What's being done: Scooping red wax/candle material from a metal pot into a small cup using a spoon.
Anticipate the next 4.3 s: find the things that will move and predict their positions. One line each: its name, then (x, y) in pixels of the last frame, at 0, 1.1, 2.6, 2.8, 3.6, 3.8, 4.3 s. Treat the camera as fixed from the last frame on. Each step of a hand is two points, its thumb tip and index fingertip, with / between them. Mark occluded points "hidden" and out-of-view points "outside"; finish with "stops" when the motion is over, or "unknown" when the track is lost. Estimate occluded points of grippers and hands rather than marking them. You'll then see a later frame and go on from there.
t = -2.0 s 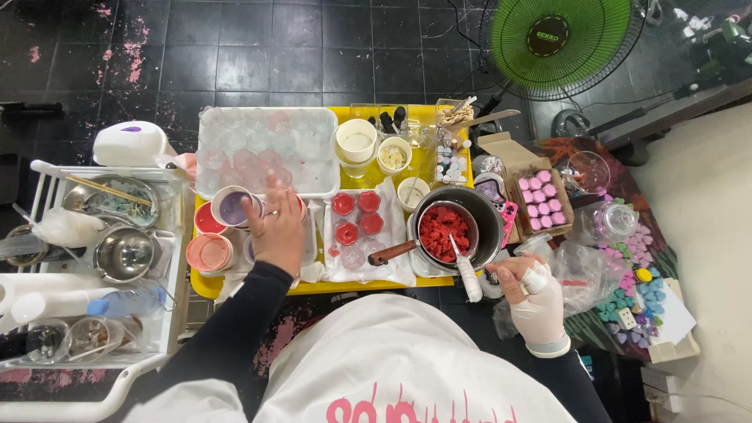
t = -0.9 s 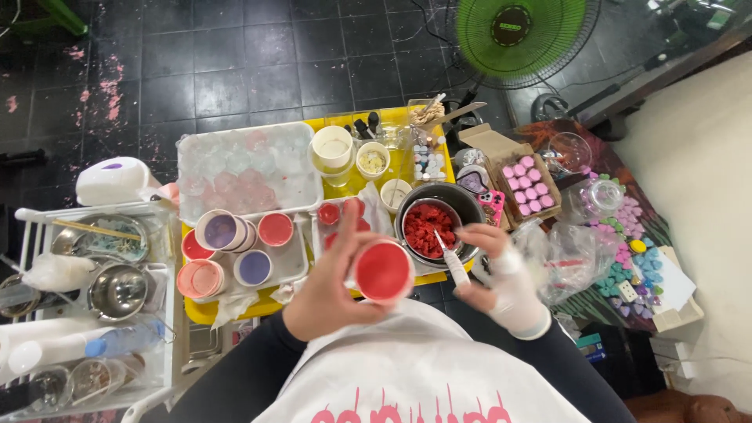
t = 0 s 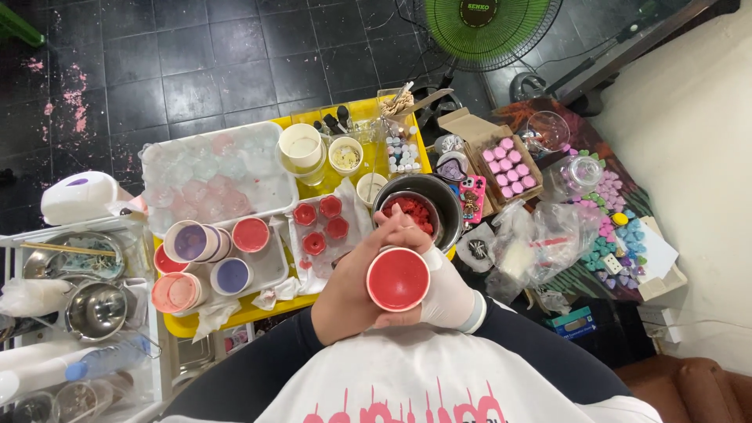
paper cup of red wax: (397, 280) (394, 278) (401, 274) (405, 288) (398, 285) (400, 300) (410, 266)
left hand: (410, 288)/(398, 217) (408, 292)/(410, 242) (418, 299)/(418, 241) (409, 322)/(430, 276) (410, 324)/(410, 267) (399, 343)/(423, 301) (423, 301)/(415, 236)
right hand: (380, 329)/(388, 240) (378, 322)/(377, 248) (398, 328)/(380, 236) (414, 343)/(366, 252) (402, 338)/(367, 243) (411, 353)/(357, 279) (393, 304)/(385, 231)

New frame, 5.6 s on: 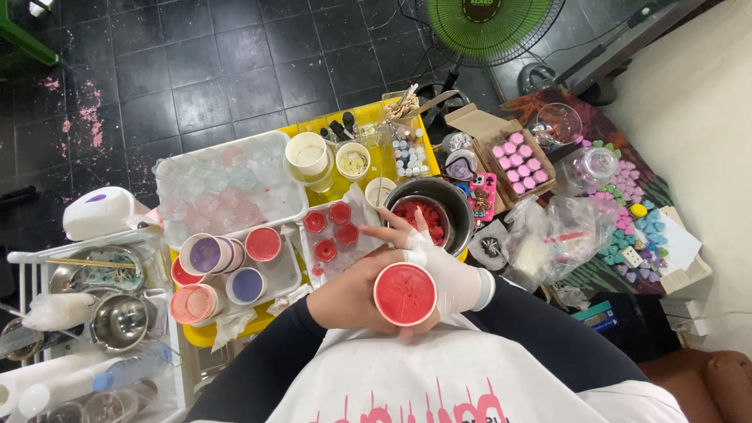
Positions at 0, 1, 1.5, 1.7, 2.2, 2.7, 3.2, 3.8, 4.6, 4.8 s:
paper cup of red wax: (404, 294) (400, 265) (331, 254) (329, 252) (351, 252) (370, 236) (387, 241) (360, 248) (358, 255) (359, 258)
left hand: (410, 330)/(424, 270) (415, 284)/(396, 234) (367, 278)/(351, 230) (335, 287)/(355, 243) (336, 272)/(374, 216) (399, 268)/(377, 210) (420, 263)/(388, 214) (393, 274)/(362, 219) (391, 281)/(360, 231) (391, 285)/(358, 233)
right hand: (405, 344)/(366, 273) (384, 307)/(382, 239) (446, 308)/(436, 240) (445, 305)/(441, 230) (450, 290)/(436, 231) (438, 255)/(436, 245) (422, 226)/(414, 241) (436, 210)/(436, 207) (407, 210)/(414, 204) (413, 218)/(412, 210)

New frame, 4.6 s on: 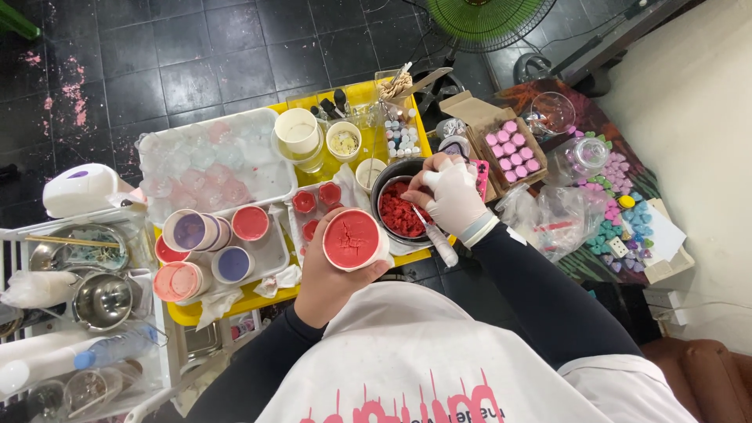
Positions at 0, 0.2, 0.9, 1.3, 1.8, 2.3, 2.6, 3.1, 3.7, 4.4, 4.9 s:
paper cup of red wax: (355, 240) (356, 243) (367, 234) (373, 235) (322, 240) (332, 246) (342, 236) (381, 208) (389, 232) (383, 249) (394, 275)
white-handled metal spatula: (436, 236) (436, 236) (436, 236) (436, 236) (433, 233) (456, 204) (453, 197) (475, 181) (447, 200) (424, 217) (425, 232)
left hand: (388, 267)/(358, 216) (388, 271)/(356, 218) (387, 268)/(362, 213) (405, 261)/(362, 209) (360, 255)/(312, 215) (368, 266)/(325, 222) (373, 254)/(335, 211) (394, 232)/(374, 185) (407, 253)/(384, 206) (408, 271)/(377, 220) (403, 315)/(409, 256)
right hand: (405, 198)/(413, 192) (411, 206)/(411, 197) (414, 234)/(394, 240) (409, 239)/(398, 253) (436, 268)/(430, 228) (450, 212)/(455, 204) (473, 194)/(470, 192) (515, 189)/(510, 191) (451, 231)/(461, 218) (434, 195)/(434, 201) (432, 202)/(438, 208)

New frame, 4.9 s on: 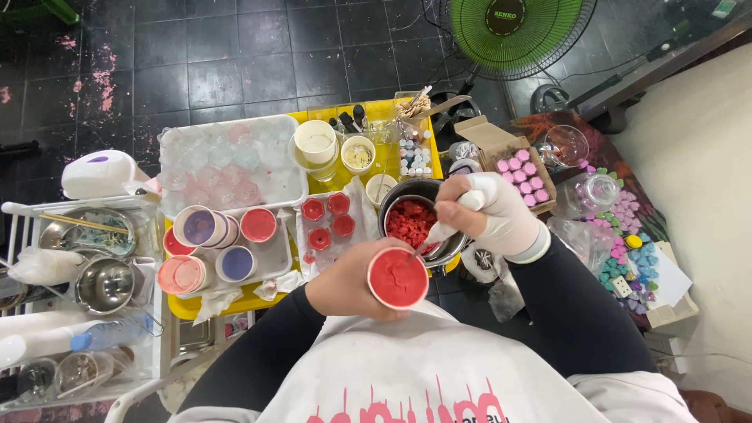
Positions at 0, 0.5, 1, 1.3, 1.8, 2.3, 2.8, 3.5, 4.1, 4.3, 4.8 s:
paper cup of red wax: (397, 278) (397, 258) (401, 259) (401, 241) (411, 257) (394, 252) (393, 230) (402, 226) (413, 226) (406, 223) (404, 210)
white-handled metal spatula: (441, 231) (456, 224) (461, 219) (468, 214) (476, 221) (459, 222) (464, 215) (464, 209) (476, 211) (467, 211) (461, 212)
left hand: (403, 319)/(414, 261) (417, 292)/(406, 227) (413, 297)/(417, 239) (422, 265)/(407, 216) (413, 304)/(431, 220) (414, 282)/(409, 228) (422, 249)/(393, 201) (424, 246)/(395, 205) (428, 261)/(420, 197) (427, 247)/(403, 203) (415, 229)/(396, 191)
right hand: (442, 210)/(447, 216) (472, 195)/(469, 202) (474, 191)/(473, 204) (487, 189)/(481, 196) (493, 193)/(492, 202) (472, 197)/(469, 207) (488, 189)/(482, 200) (486, 180)/(481, 190) (497, 179)/(490, 194) (488, 183)/(483, 194) (481, 193)/(477, 204)

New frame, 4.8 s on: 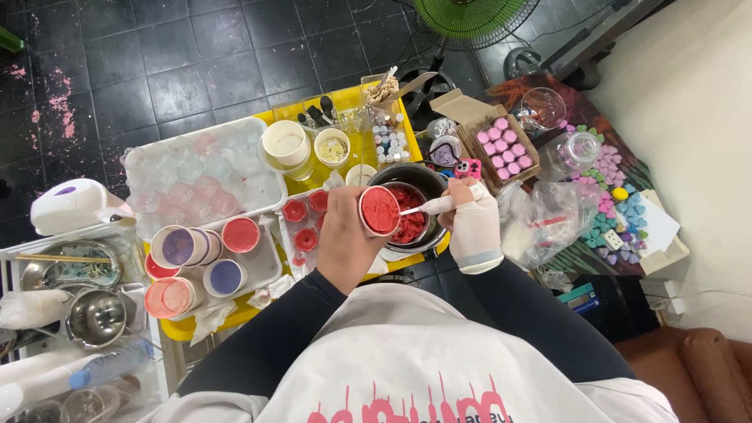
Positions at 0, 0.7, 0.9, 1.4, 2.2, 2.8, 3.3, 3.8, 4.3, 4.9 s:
paper cup of red wax: (377, 211) (390, 208) (387, 207) (376, 205) (365, 210) (381, 245) (384, 253) (389, 253) (386, 241) (381, 289)
white-handled metal spatula: (435, 206) (446, 202) (453, 201) (456, 204) (459, 209) (465, 222) (464, 220) (458, 220) (457, 221) (433, 245)
left hand: (392, 229)/(366, 193) (390, 231)/(384, 185) (389, 230)/(384, 186) (382, 231)/(373, 183) (383, 230)/(357, 189) (381, 285)/(396, 230) (384, 299)/(402, 241) (393, 293)/(405, 235) (401, 274)/(391, 222) (372, 339)/(410, 279)
right hand: (454, 182)/(452, 194) (467, 178)/(464, 188) (475, 177)/(473, 189) (480, 176)/(477, 189) (475, 206)/(479, 210) (508, 235)/(493, 222) (494, 231)/(492, 217) (471, 205)/(479, 214) (476, 200)/(472, 209) (440, 227)/(456, 231)

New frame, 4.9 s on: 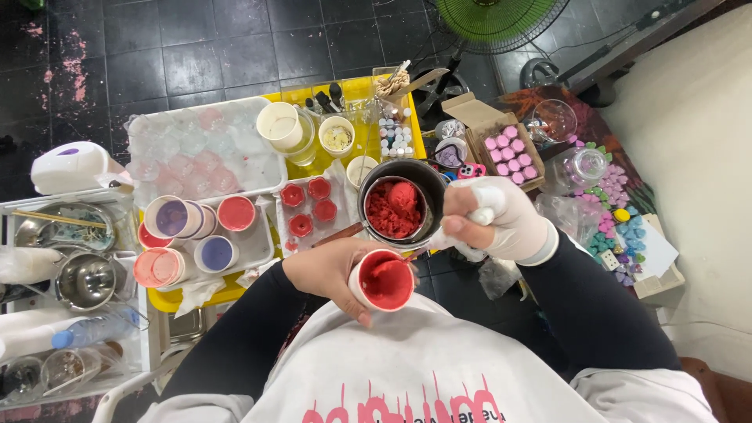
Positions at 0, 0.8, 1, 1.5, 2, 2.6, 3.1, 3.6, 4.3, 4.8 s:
paper cup of red wax: (382, 280) (382, 245) (378, 238) (362, 222) (362, 215) (356, 208) (353, 210) (347, 211) (313, 207) (326, 207)
white-handled metal spatula: (438, 241) (449, 223) (448, 223) (428, 205) (434, 207) (431, 216) (415, 207) (431, 195) (404, 213) (403, 211)
left hand: (368, 328)/(412, 273) (399, 277)/(391, 224) (398, 262)/(380, 215) (381, 231)/(350, 196) (363, 234)/(361, 188) (368, 233)/(353, 181) (366, 235)/(350, 182) (366, 234)/(342, 184) (346, 229)/(307, 184) (357, 228)/(317, 181)
right hand: (448, 224)/(464, 230) (457, 206)/(465, 217) (461, 208)/(483, 221) (451, 179)/(447, 195) (459, 186)/(455, 197) (440, 216)/(442, 219) (411, 226)/(417, 213) (438, 197)/(440, 195) (410, 239)/(407, 225) (409, 239)/(400, 219)

